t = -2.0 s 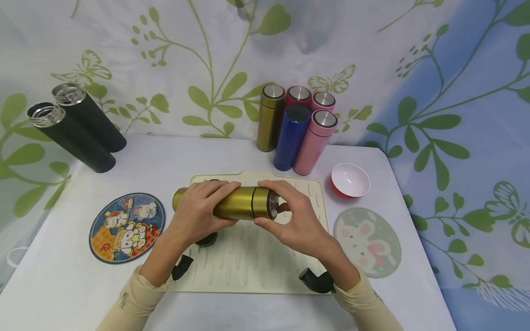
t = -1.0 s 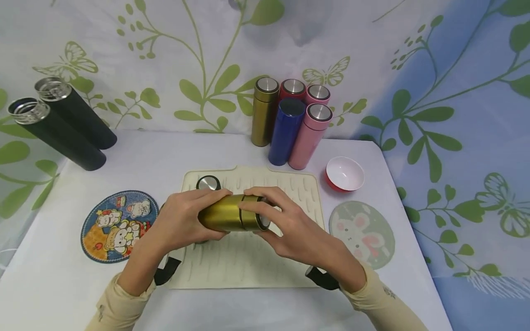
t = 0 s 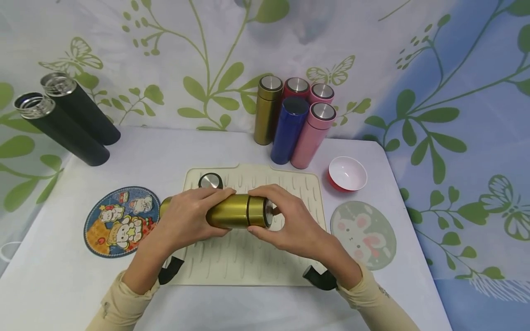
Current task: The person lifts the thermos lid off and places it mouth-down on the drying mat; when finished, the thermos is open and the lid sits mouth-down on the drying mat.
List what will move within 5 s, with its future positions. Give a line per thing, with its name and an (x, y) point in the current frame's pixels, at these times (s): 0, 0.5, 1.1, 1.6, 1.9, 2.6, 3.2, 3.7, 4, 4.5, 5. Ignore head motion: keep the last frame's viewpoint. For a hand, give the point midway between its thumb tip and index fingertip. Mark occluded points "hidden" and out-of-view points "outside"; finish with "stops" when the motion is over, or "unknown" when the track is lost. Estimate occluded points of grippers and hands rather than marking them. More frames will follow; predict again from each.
gold thermos body: (205, 211) (205, 210) (207, 210) (206, 212) (203, 216) (200, 207) (201, 215) (197, 215) (197, 216) (190, 223) (172, 217)
gold thermos lid: (260, 211) (260, 209) (262, 214) (255, 221) (251, 222) (256, 209) (255, 224) (248, 223) (246, 220) (240, 223) (263, 206)
left hand: (234, 214) (233, 213) (237, 213) (234, 217) (231, 221) (231, 212) (229, 219) (224, 219) (224, 220) (218, 227) (188, 221)
right hand: (252, 214) (251, 207) (255, 216) (250, 226) (245, 229) (244, 210) (243, 223) (239, 222) (240, 221) (231, 225) (254, 199)

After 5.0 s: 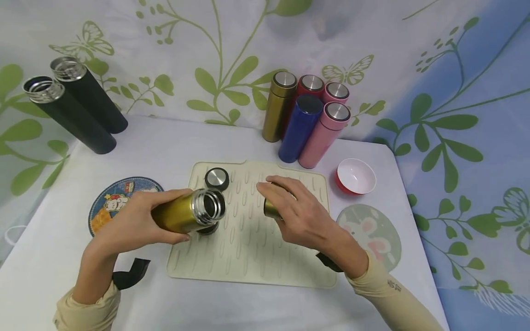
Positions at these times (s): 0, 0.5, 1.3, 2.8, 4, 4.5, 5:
gold thermos body: (179, 212) (149, 201) (137, 203) (127, 178) (122, 113) (125, 104) (126, 98)
gold thermos lid: (274, 206) (263, 192) (245, 181) (250, 184) stops
left hand: (195, 217) (162, 206) (153, 208) (128, 174) (118, 105) (122, 93) (124, 87)
right hand: (265, 199) (257, 199) (241, 182) (273, 199) (310, 258) stops

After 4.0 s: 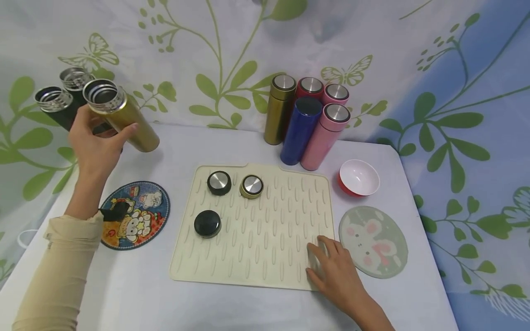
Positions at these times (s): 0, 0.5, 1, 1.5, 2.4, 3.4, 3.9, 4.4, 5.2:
gold thermos body: (126, 119) (129, 111) (131, 104) (130, 110) stops
gold thermos body: (277, 118) (277, 118) (277, 118) (277, 118) (277, 118) (277, 118) (279, 118) (269, 123) (244, 143)
gold thermos lid: (283, 86) (283, 86) (283, 86) (283, 86) (283, 86) (283, 86) (284, 86) (270, 94) (252, 94)
left hand: (123, 111) (126, 100) (129, 94) (125, 100) (131, 116) (272, 114) (282, 105) (273, 111) (250, 124)

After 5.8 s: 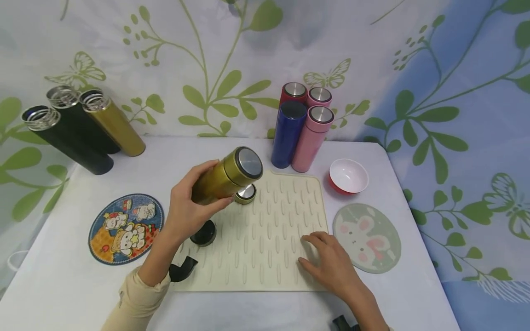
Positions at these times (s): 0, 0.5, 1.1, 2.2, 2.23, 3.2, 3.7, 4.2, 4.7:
gold thermos body: (212, 183) (210, 214) (211, 228) (209, 234) stops
gold thermos lid: (244, 165) (260, 203) (267, 224) (257, 227) stops
left hand: (228, 183) (238, 214) (244, 227) (239, 233) stops
right hand: (305, 251) (288, 224) (257, 223) (248, 235) (249, 233) (256, 220) (255, 228) (255, 230) (256, 221)

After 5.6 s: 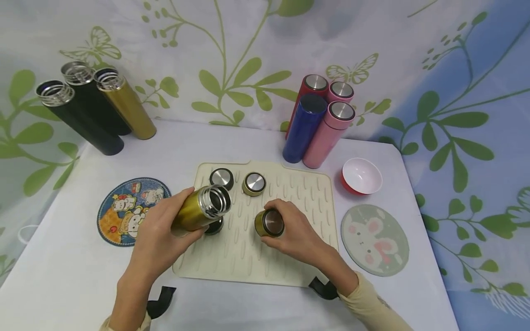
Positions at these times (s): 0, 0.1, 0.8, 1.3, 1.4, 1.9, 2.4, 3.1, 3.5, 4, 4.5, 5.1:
gold thermos body: (195, 211) (191, 209) (185, 207) (183, 207) (183, 207) (169, 202) (149, 190) (119, 158) (111, 146) (111, 131) (114, 127) (115, 124)
gold thermos lid: (269, 222) (265, 223) (249, 217) stops
left hand: (202, 212) (198, 211) (194, 211) (192, 210) (192, 210) (178, 204) (154, 188) (111, 150) (103, 139) (103, 122) (105, 119) (107, 117)
right hand: (267, 225) (262, 225) (247, 217) (247, 220) (248, 218) (291, 219) (310, 239) (314, 251) stops

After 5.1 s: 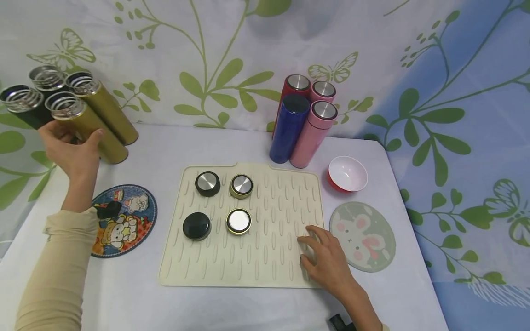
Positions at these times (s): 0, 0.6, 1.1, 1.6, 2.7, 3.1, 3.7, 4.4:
blue thermos: (288, 130) (288, 130) (288, 130) (288, 130) (288, 130) (288, 130) (289, 132) (274, 123)
left hand: (82, 123) (84, 123) (82, 130) (141, 132) (264, 136) (284, 134) (289, 132) (277, 131)

